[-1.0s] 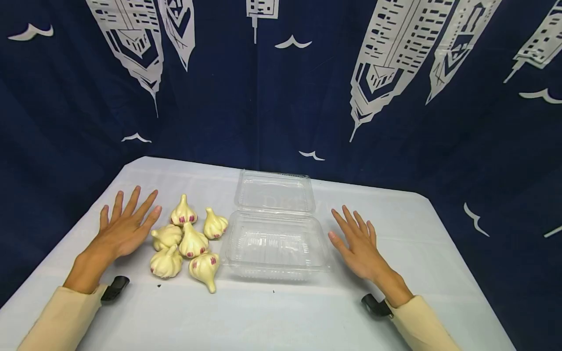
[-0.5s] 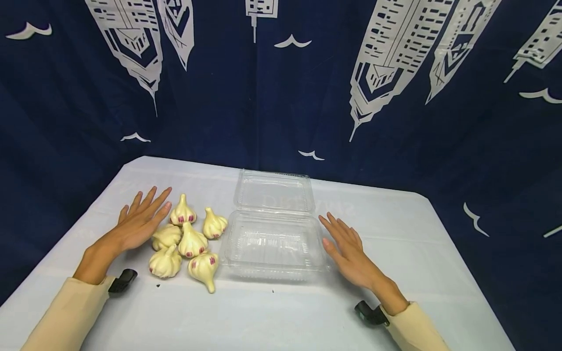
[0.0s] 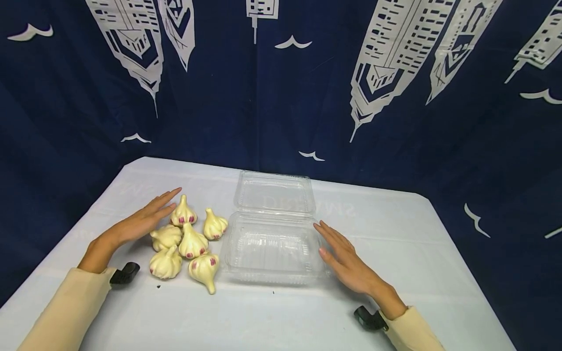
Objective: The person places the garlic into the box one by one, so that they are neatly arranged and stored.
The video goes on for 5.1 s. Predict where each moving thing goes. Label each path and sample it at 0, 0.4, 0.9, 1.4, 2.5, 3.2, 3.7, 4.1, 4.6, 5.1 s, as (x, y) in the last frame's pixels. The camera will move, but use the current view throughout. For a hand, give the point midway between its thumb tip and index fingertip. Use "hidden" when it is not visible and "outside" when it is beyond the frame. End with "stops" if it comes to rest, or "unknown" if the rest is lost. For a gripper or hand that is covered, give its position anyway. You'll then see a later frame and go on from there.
white garlic bulb: (184, 214) (184, 214) (184, 214) (186, 210) (185, 206) (203, 208) (221, 214) (236, 221) (244, 229) (248, 236)
left hand: (184, 197) (188, 202) (190, 206) (188, 204) (191, 202) (210, 206) (229, 212) (243, 218) (252, 226) (257, 233)
right hand: (324, 237) (322, 243) (320, 247) (320, 248) unknown

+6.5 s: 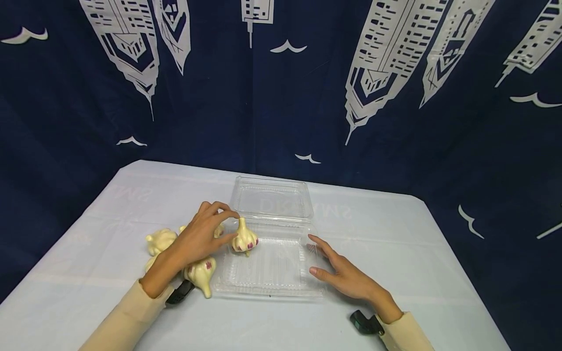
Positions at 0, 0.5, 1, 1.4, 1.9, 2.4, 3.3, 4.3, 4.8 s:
white garlic bulb: (215, 229) (215, 229) (215, 229) (215, 229) (212, 229) (211, 231) (213, 227) (220, 214) (242, 218)
left hand: (244, 226) (231, 219) (224, 221) (224, 225) (223, 227) (222, 230) (223, 227) (231, 217) (251, 220)

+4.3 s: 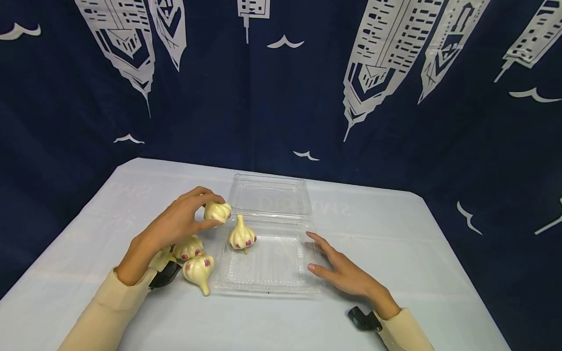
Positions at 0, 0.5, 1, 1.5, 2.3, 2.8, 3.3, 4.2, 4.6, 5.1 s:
white garlic bulb: (217, 212) (238, 215) (255, 224) (266, 229) (271, 233) (270, 240) stops
left hand: (228, 214) (248, 218) (266, 227) (278, 233) (283, 238) (279, 233) (273, 222) (223, 229) (192, 229) (171, 236)

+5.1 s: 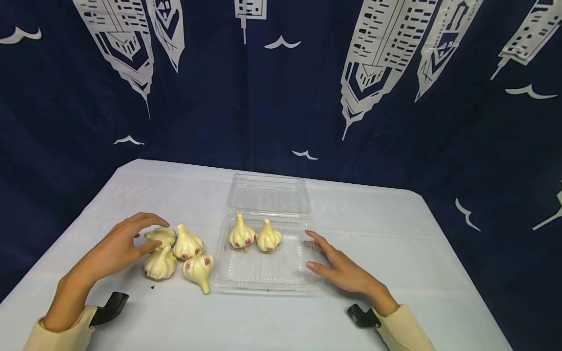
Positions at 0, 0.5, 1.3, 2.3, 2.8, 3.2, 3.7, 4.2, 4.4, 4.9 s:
white garlic bulb: (161, 238) (161, 238) (161, 236) (161, 218) (192, 213) (227, 215) (269, 222) (291, 229) (292, 230) (294, 233)
left hand: (171, 235) (171, 238) (172, 236) (178, 216) (208, 212) (243, 213) (282, 218) (305, 224) (306, 226) (307, 229)

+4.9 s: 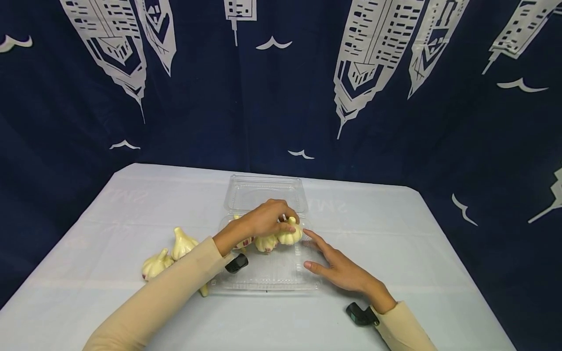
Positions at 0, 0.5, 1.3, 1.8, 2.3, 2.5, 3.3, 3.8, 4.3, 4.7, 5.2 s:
left hand: (303, 229) (299, 232) (293, 224) (290, 220) (268, 215) (253, 216) (200, 224) (192, 232) stops

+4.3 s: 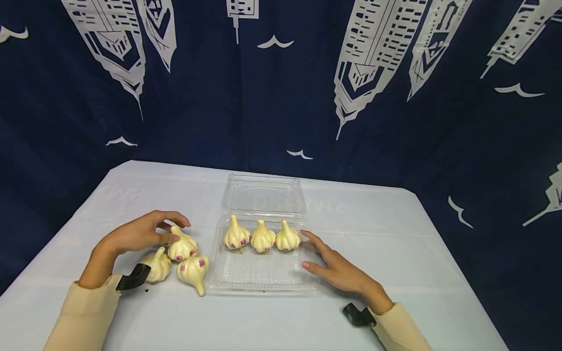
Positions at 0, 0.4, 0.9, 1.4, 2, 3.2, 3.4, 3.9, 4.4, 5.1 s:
white garlic bulb: (183, 247) (183, 247) (183, 246) (184, 237) (188, 234) (199, 234) (196, 231) (211, 238) (228, 252) (233, 261)
left hand: (190, 235) (189, 238) (188, 234) (190, 228) (192, 224) (203, 226) (201, 225) (216, 231) (234, 242) (237, 251)

